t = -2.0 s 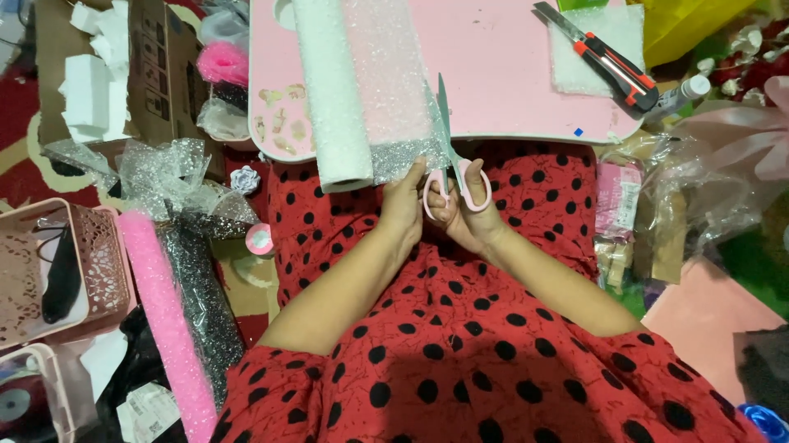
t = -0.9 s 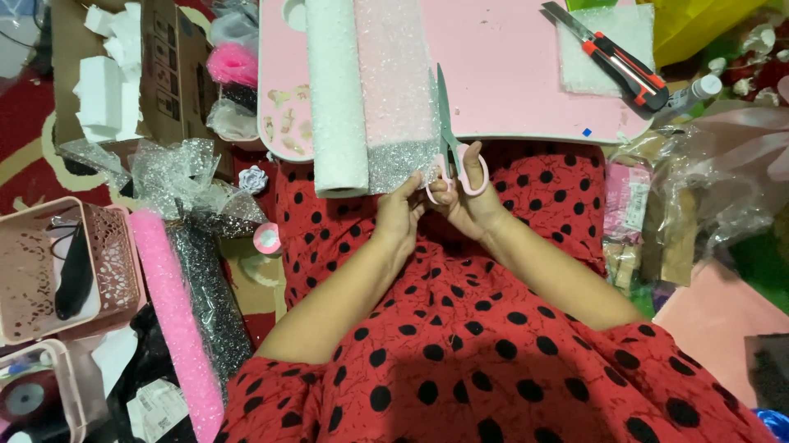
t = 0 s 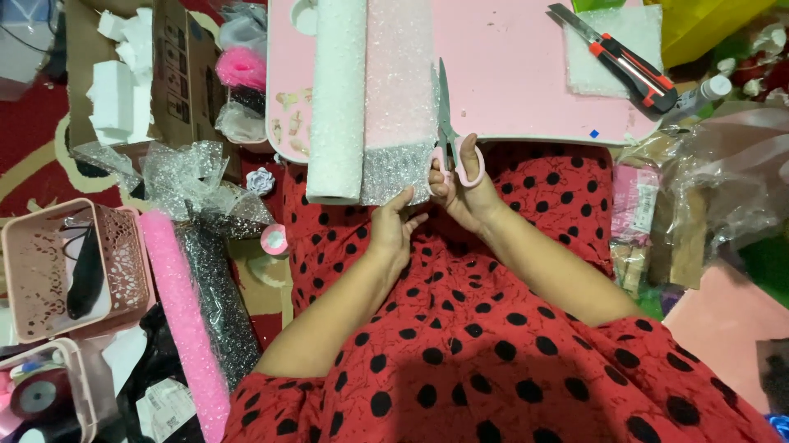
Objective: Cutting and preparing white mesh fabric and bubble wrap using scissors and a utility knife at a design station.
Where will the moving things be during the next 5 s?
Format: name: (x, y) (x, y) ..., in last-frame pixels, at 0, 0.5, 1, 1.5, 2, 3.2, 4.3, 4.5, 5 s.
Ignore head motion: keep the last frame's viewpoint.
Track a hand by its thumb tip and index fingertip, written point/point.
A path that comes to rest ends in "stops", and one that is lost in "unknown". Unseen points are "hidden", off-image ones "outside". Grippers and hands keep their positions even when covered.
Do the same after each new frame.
pink-handled scissors: (448, 133) (441, 129) (441, 117) (440, 115) (439, 103) (447, 89) (468, 51) (469, 46) (474, 28)
roll of white sparkly mesh: (338, 98) (338, 85) (338, 78) (336, 82) (338, 86) (346, 85) (355, 72) stops
left hand: (412, 186)/(416, 193) (409, 190)/(412, 199) (405, 192)/(411, 203) (401, 198)/(403, 210) (395, 206)/(396, 220) (386, 218)/(389, 231) (380, 232)/(380, 243) stops
right hand: (477, 127)/(434, 159) (468, 126)/(429, 157) (473, 110)/(428, 146) (466, 115)/(429, 145) (476, 99)/(429, 131) (475, 89)/(430, 118) (493, 47)/(442, 82) (492, 40)/(444, 77) (505, 23)/(452, 58)

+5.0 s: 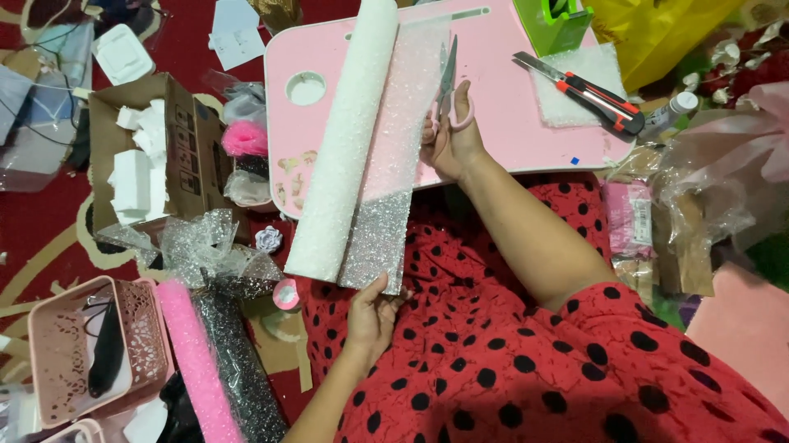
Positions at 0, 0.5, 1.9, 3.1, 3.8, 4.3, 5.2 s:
pink-handled scissors: (445, 89) (450, 85) (451, 49) (492, 74) stops
roll of white sparkly mesh: (350, 130) (349, 133) (348, 136) (337, 156) (319, 157) (329, 134) (342, 120)
piece of white sparkly mesh: hidden hidden hidden hidden (379, 165) (388, 151) (586, 214)
left hand: (385, 279)/(384, 290) (385, 278)/(393, 282) (382, 287)/(363, 316) (316, 258)/(266, 258) (287, 236)/(281, 234) (299, 222)/(293, 223) (381, 240)/(341, 218)
right hand: (473, 79)/(431, 112) (476, 75)/(435, 106) (463, 34)/(443, 67) (363, 303)/(344, 258) (339, 266)/(326, 238) (344, 246)/(342, 235) (704, 138)/(694, 151)

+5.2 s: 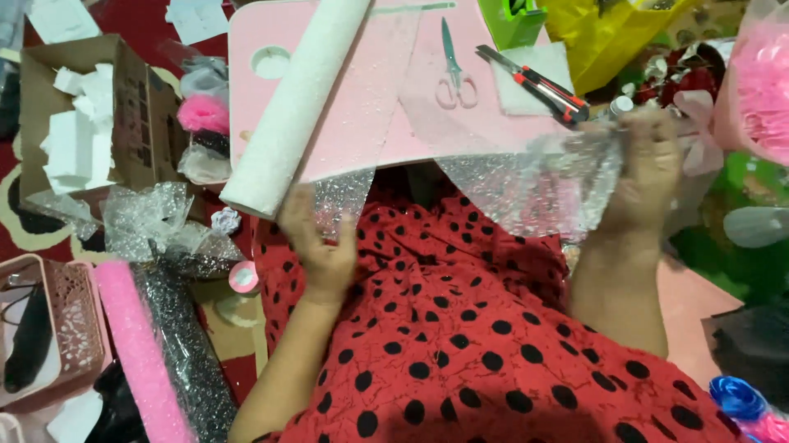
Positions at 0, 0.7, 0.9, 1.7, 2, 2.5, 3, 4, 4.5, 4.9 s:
piece of white sparkly mesh: (536, 185) (605, 210) (613, 218) (506, 188) (453, 161) (443, 189) (433, 194) (422, 202) (421, 198) (428, 199)
left hand: (346, 213)/(307, 186) (440, 134)/(436, 162) (431, 123)/(440, 115) (409, 159)/(425, 142) (427, 171)/(438, 133) (400, 183)/(427, 167) (379, 212)/(397, 200) (390, 213)/(418, 192) (392, 227)/(398, 232) (404, 214)/(407, 190)
right hand: (633, 114)/(625, 127) (708, 144)/(684, 142) (710, 128)/(688, 128) (609, 91)/(596, 98) (496, 116)/(483, 81) (455, 138)/(487, 83) (449, 150)/(465, 127) (445, 148)/(458, 149) stops

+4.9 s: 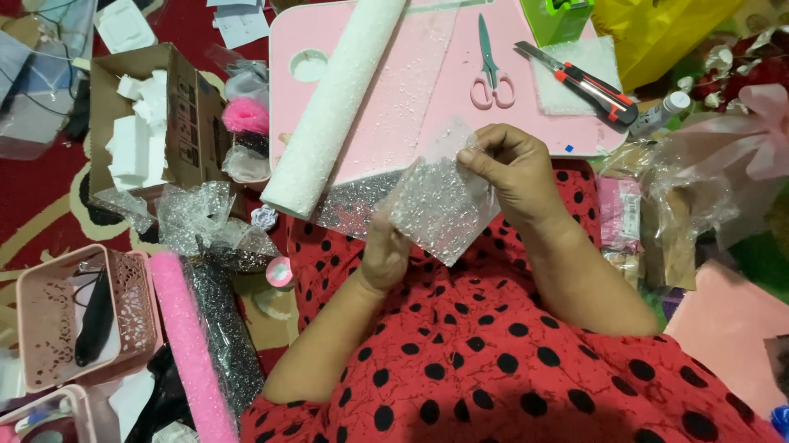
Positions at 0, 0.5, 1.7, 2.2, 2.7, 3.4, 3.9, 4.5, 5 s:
piece of white sparkly mesh: (444, 201) (433, 216) (403, 199) (396, 216) (390, 232) (413, 196) (413, 185) (416, 193) (426, 195)
left hand: (419, 216)/(423, 192) (420, 203)/(425, 201) (313, 183)/(325, 178) (308, 187)/(330, 199) (301, 195)/(320, 213) (303, 199)/(318, 216) (342, 196)/(328, 194) (339, 214)/(336, 201) (388, 220)/(371, 204)
right hand: (460, 154)/(476, 155) (435, 203)/(438, 158) (474, 178)/(508, 91) (480, 182)/(473, 179) (469, 229)/(476, 224) (500, 157)/(520, 117) (477, 123)/(491, 85) (469, 135)/(475, 107) (467, 136)/(474, 113)

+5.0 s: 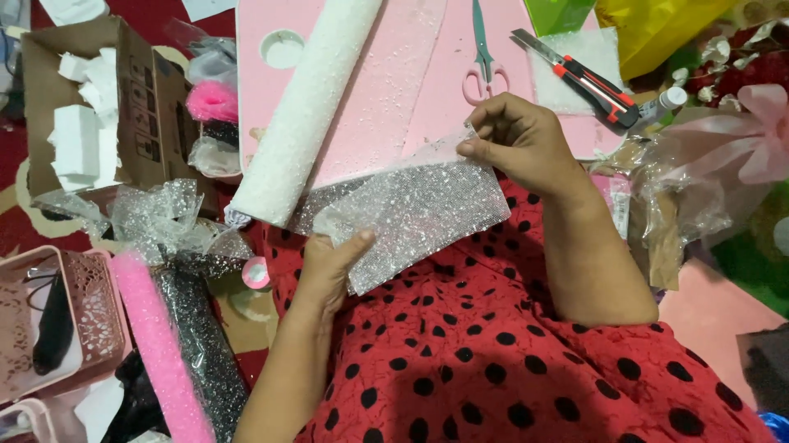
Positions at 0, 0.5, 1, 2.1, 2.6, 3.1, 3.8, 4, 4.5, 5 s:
pink-handled scissors: (483, 58) (483, 58) (476, 67) (458, 242) (458, 241) (462, 235) (454, 237) (454, 241) (453, 234) (448, 238)
piece of white sparkly mesh: (417, 209) (386, 191) (325, 186) (293, 162) (341, 178) (358, 179) (354, 183) (357, 189) (369, 187) (370, 196)
left hand: (374, 234)/(356, 213) (339, 218)/(335, 216) (280, 223)/(277, 272) (254, 217)/(250, 237) (273, 208)/(268, 243) (301, 213)/(275, 203) (288, 214)/(263, 200) (292, 214)/(265, 201) (303, 213)/(277, 200) (298, 221)/(277, 206)
right hand: (463, 149)/(471, 123) (474, 99)/(481, 88) (474, 93)/(498, 97) (489, 292)/(443, 276) (478, 287)/(440, 284) (486, 261)/(438, 276) (511, 256)/(444, 280) (511, 268)/(442, 286) (457, 255)/(434, 278) (505, 262)/(425, 280)

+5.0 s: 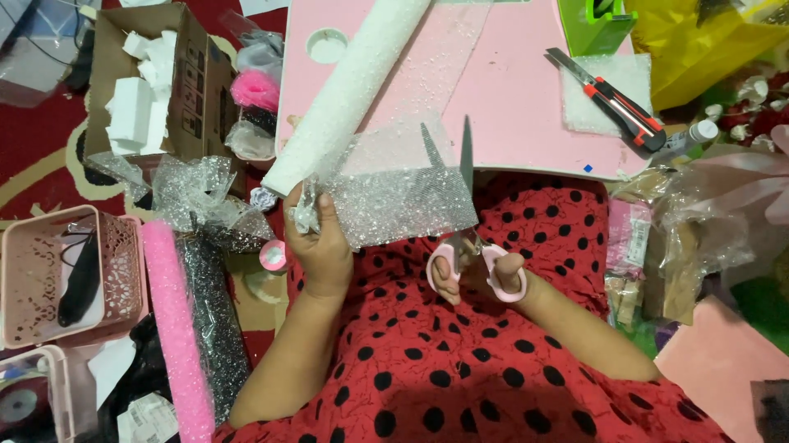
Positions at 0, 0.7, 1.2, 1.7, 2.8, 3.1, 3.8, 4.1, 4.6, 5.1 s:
pink-handled scissors: (466, 231) (468, 221) (501, 151) (516, 108) (507, 109) stops
piece of white sparkly mesh: (394, 187) (395, 190) (380, 188) (367, 176) (445, 196) (419, 192) (412, 193) (424, 201) (424, 203) (378, 183)
left hand: (324, 202)/(307, 186) (334, 207)/(320, 191) (316, 209)/(302, 195) (309, 199)/(291, 188) (380, 203)/(379, 202) (381, 212)/(386, 207) (391, 201)/(383, 193) (389, 215)/(386, 205) (413, 223)/(406, 210) (357, 196)/(356, 193)
right hand: (519, 262)/(439, 274) (519, 248)/(454, 266) (485, 179)/(491, 190) (523, 129)/(531, 116) (479, 175)/(458, 140) (468, 174)/(417, 174) (451, 202)/(425, 175) (484, 201)/(490, 135) (447, 207)/(471, 142) (513, 130)/(518, 111)

